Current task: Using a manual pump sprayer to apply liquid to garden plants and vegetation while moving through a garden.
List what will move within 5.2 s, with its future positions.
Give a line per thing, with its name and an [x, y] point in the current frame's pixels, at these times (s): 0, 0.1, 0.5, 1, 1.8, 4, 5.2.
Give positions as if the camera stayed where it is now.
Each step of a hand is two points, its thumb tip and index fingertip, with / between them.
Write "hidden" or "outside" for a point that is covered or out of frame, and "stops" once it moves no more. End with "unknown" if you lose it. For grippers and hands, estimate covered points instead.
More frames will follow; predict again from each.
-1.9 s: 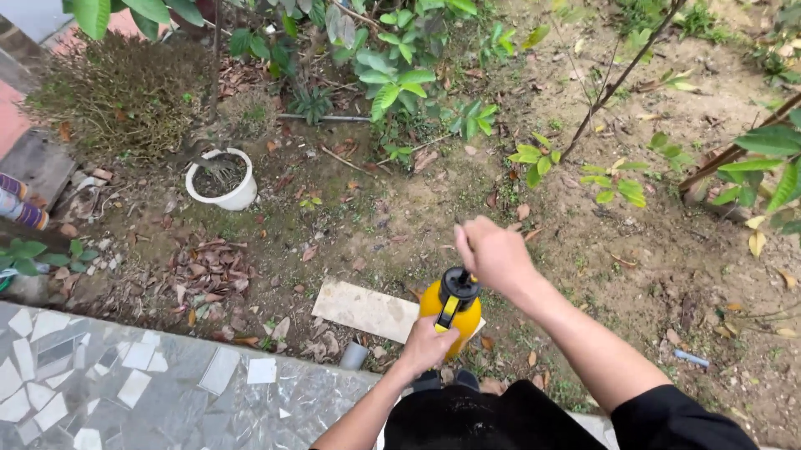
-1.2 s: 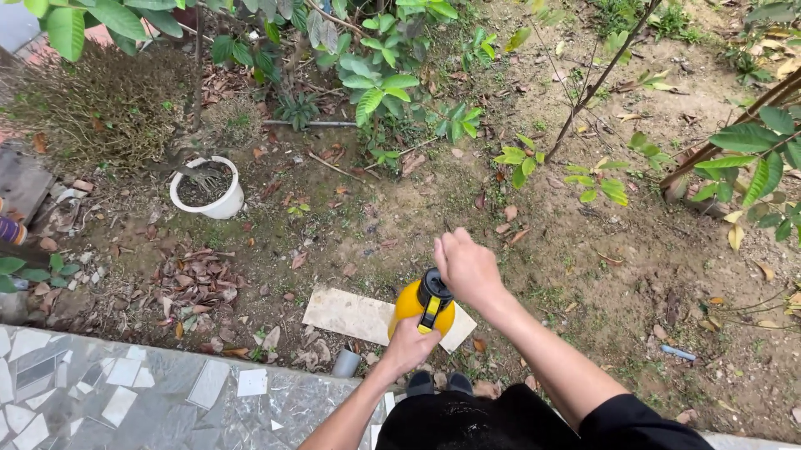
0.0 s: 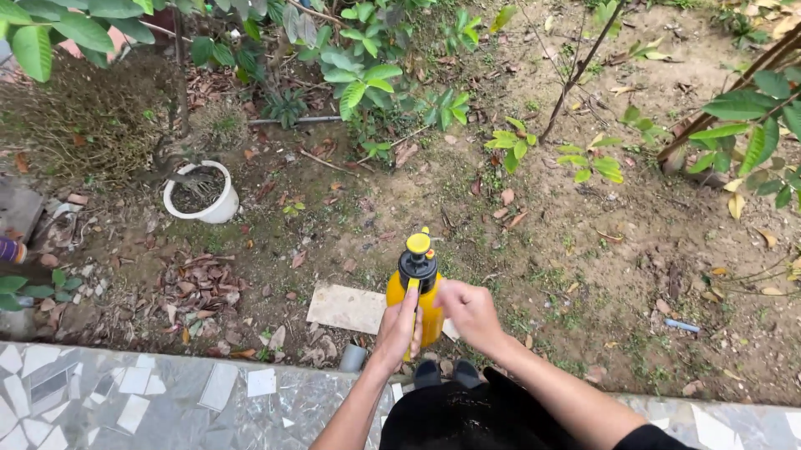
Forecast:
yellow pump sprayer: [416, 290] [416, 282] [419, 274] [422, 273] [422, 274] [416, 274] [412, 271]
left hand: [412, 286]/[420, 321] [412, 279]/[422, 312] [419, 274]/[427, 305] [423, 274]/[431, 304] [423, 274]/[432, 303] [417, 273]/[424, 302] [415, 274]/[419, 305]
right hand: [436, 290]/[436, 313] [454, 278]/[444, 301] [458, 283]/[446, 310] [460, 282]/[448, 309] [461, 284]/[448, 311] outside [443, 336]/[446, 364]

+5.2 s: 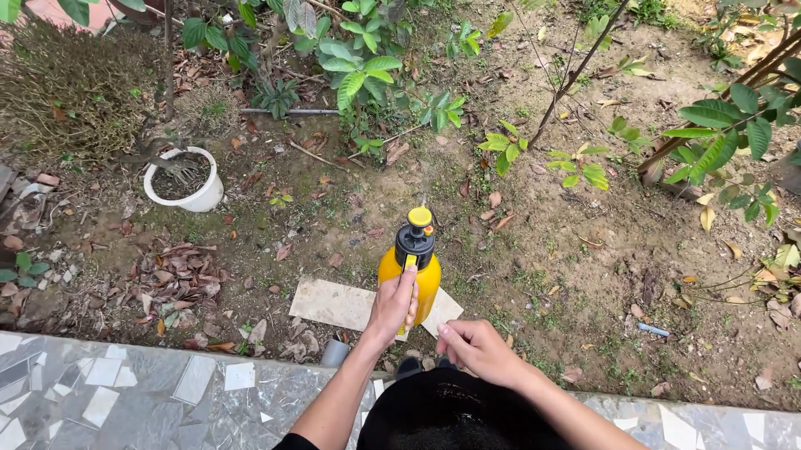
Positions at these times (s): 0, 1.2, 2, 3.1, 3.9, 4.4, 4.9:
left hand: [413, 268]/[416, 299] [413, 260]/[418, 291] [414, 265]/[418, 295] [417, 271]/[420, 300] [412, 262]/[417, 294] [414, 264]/[420, 295] [429, 302]/[413, 322]
right hand: [439, 329]/[440, 357] [439, 328]/[441, 356] [440, 330]/[441, 356] [439, 333]/[440, 359] [438, 331]/[440, 359] [441, 334]/[442, 361] [462, 313]/[468, 293]

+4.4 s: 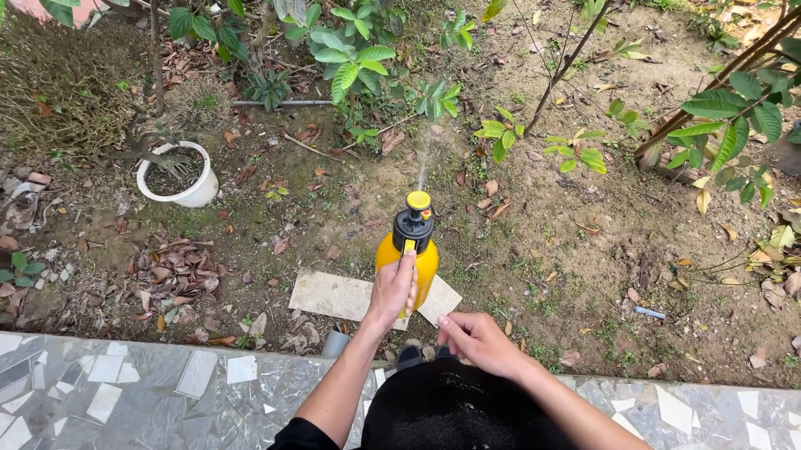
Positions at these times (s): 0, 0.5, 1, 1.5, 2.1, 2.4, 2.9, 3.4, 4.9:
yellow pump sprayer: [408, 251] [406, 269] [429, 320] [454, 319] [492, 308] [464, 297] [410, 286] [389, 291] [388, 299]
left hand: [412, 252]/[417, 283] [427, 290]/[411, 310] [442, 348]/[430, 356] [455, 349]/[446, 353] [493, 336]/[480, 341] [469, 321]/[458, 329] [424, 305]/[407, 310] [401, 312]/[399, 319] [397, 318]/[390, 326]
right hand: [440, 321]/[441, 347] [461, 300]/[466, 280] [447, 299]/[454, 300] [511, 284]/[524, 296] [537, 279]/[544, 285] [479, 264]/[484, 241] [420, 261]/[406, 246] [437, 225]/[411, 224] [402, 242]/[390, 226]

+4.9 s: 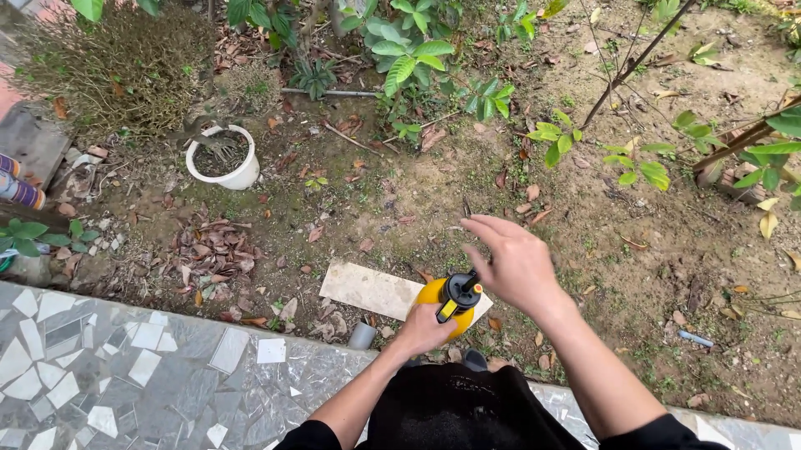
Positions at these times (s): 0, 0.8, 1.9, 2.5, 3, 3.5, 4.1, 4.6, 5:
yellow pump sprayer: [449, 304] [433, 301] [447, 270] [521, 282] [521, 274] [525, 266] stops
left hand: [452, 322]/[445, 330] [442, 320]/[427, 327] [474, 287]/[462, 293] [460, 298]/[455, 303] [464, 307]/[459, 311] [463, 320]/[458, 324] stops
right hand: [475, 247]/[462, 230] [456, 261]/[452, 250] [463, 261]/[441, 270] [526, 278]/[517, 302] [529, 269]/[518, 289] [535, 261]/[523, 281] stops

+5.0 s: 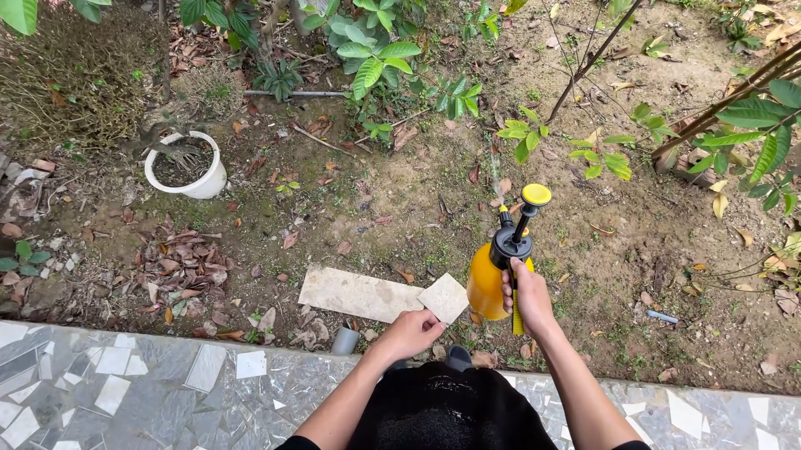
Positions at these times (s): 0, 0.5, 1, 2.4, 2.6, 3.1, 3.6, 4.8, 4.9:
yellow pump sprayer: [502, 267] [502, 266] [502, 266] [493, 273] [487, 274] [484, 277] [489, 275] [502, 267] [503, 266]
left hand: [443, 331]/[438, 336] [443, 338]/[437, 341] [444, 339]/[439, 343] [449, 348]/[443, 351] stops
right hand: [513, 259]/[503, 280] [513, 258]/[503, 279] [513, 259]/[503, 280] [499, 274]/[497, 297] [499, 275]/[496, 299] [493, 278]/[490, 299] [501, 273]/[496, 295] [513, 260]/[510, 287] [515, 258]/[510, 286]

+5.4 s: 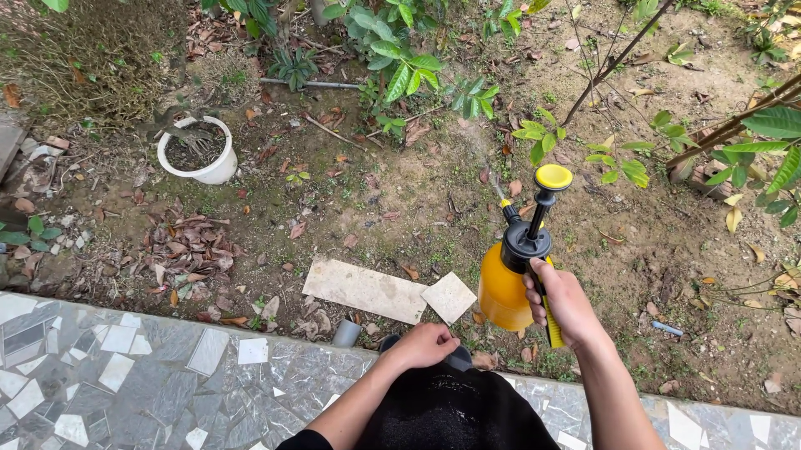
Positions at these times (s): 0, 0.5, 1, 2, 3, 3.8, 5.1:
yellow pump sprayer: [517, 267] [516, 267] [481, 297] [473, 303] [468, 298] [451, 311] [460, 307]
left hand: [456, 349]/[449, 351] [455, 348]/[448, 350] [479, 262]/[460, 236] [460, 269]/[450, 276] [451, 267]/[442, 281] [429, 245]/[417, 260] [449, 281]/[430, 267]
right hand: [529, 259]/[524, 287] [527, 259]/[522, 288] [480, 318]/[490, 329] [460, 320]/[475, 335] [452, 326]/[463, 336] [451, 334]/[463, 342] [460, 321]/[467, 331]

